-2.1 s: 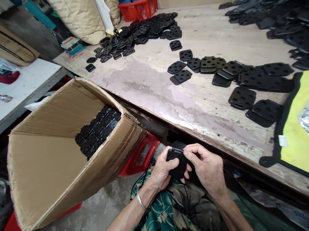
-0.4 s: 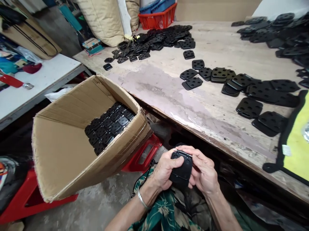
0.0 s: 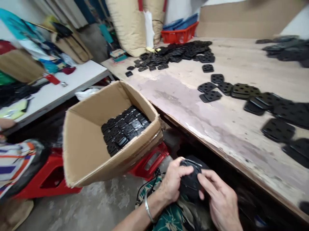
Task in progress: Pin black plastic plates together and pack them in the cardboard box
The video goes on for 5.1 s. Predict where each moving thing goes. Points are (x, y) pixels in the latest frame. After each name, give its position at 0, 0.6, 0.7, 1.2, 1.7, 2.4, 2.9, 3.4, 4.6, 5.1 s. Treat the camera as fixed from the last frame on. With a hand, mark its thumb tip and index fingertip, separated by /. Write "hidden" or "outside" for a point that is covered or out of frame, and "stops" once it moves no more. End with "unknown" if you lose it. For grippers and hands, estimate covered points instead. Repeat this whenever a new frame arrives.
black plastic hinged plate: (190, 178) (124, 125) (105, 111) (115, 116) (119, 117) (118, 118) hidden hidden hidden hidden
black plastic hinged plate: (211, 96) (211, 96) (211, 96) (211, 96) (211, 96) (211, 96) (211, 96) (207, 96) (225, 138) (229, 171)
left hand: (195, 170)/(192, 167) (118, 116)/(119, 116) (104, 104)/(100, 104) (91, 108)/(93, 110) (88, 105)/(87, 106) (87, 104)/(87, 106) unknown
right hand: (198, 175)/(196, 175) (125, 125)/(139, 131) (109, 111)/(115, 111) (113, 114)/(116, 115) (117, 114)/(119, 115) (115, 115)/(117, 115) (138, 95)/(136, 97) (201, 98)/(212, 92) (240, 135)/(242, 120) (266, 161)/(243, 152)

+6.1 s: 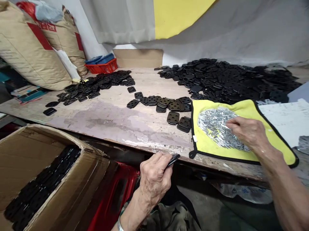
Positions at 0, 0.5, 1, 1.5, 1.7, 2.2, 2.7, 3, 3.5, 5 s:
black plastic hinged plate: (173, 160) (163, 163) (154, 161) (150, 169) (159, 165) (159, 167) (150, 169) (145, 171) (132, 173) (122, 170)
small metal pin: hidden (171, 159) (163, 158) hidden hidden hidden hidden hidden hidden hidden
small metal pin: hidden hidden hidden hidden hidden hidden hidden (161, 155) (142, 159) (136, 156)
left hand: (169, 162)/(177, 159) (161, 165)/(167, 163) (155, 163)/(159, 162) (161, 169)/(164, 174) (171, 169)/(169, 166) (166, 166)/(161, 151) (155, 165)/(153, 149) (148, 165)/(150, 150) (137, 166)/(140, 152) (132, 166)/(131, 152)
right hand: (226, 125)/(224, 128) (173, 158)/(173, 157) (166, 157)/(164, 158) (167, 173)/(155, 163) (177, 164)/(165, 146) (228, 130)/(226, 132) (200, 140)/(199, 138) (159, 157)/(162, 150) (139, 162)/(145, 153) (136, 160)/(139, 148)

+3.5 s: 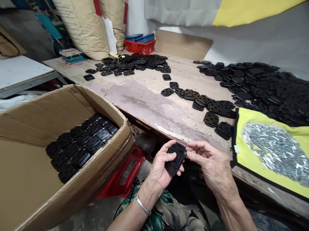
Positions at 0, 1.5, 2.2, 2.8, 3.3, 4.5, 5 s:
black plastic hinged plate: (175, 159) (169, 154) (173, 160) (66, 92) (73, 121) (82, 125) hidden
small metal pin: (186, 150) (178, 145) hidden hidden hidden hidden hidden
left hand: (176, 154)/(175, 142) (172, 153)/(168, 139) (176, 163)/(165, 142) (54, 82)/(49, 73) (64, 115)/(65, 119) (72, 119)/(69, 121) unknown
right hand: (185, 152)/(188, 145) (180, 149)/(180, 137) unknown

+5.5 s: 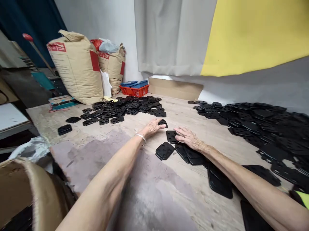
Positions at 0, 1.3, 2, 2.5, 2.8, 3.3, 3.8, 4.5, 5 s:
right hand: (175, 139)/(171, 134) outside unknown

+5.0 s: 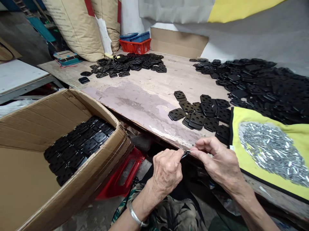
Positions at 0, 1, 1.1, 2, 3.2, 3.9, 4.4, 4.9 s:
black ribbed plastic plate: (184, 155) (196, 169) (197, 170) (197, 170) (170, 157) (168, 154) (101, 136) (58, 113)
left hand: (177, 158)/(185, 155) (181, 167)/(189, 173) (187, 174)/(196, 173) (204, 172)/(194, 152) (173, 157)/(168, 140) (174, 156)/(165, 138) (86, 133)/(87, 129) (45, 106)/(50, 110)
right hand: (192, 148)/(196, 146) (202, 172)/(191, 162) (214, 179)/(201, 165) (288, 148)/(287, 154) (184, 148)/(187, 159) (176, 150)/(178, 144) (105, 135)/(120, 137) (55, 109)/(62, 110)

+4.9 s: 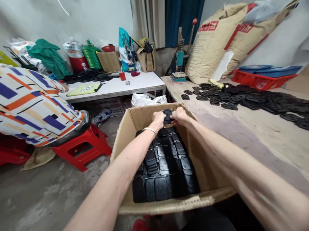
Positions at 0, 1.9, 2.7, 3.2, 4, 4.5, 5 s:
left hand: (165, 110)/(164, 112) outside outside outside unknown
right hand: (169, 114)/(170, 116) outside unknown

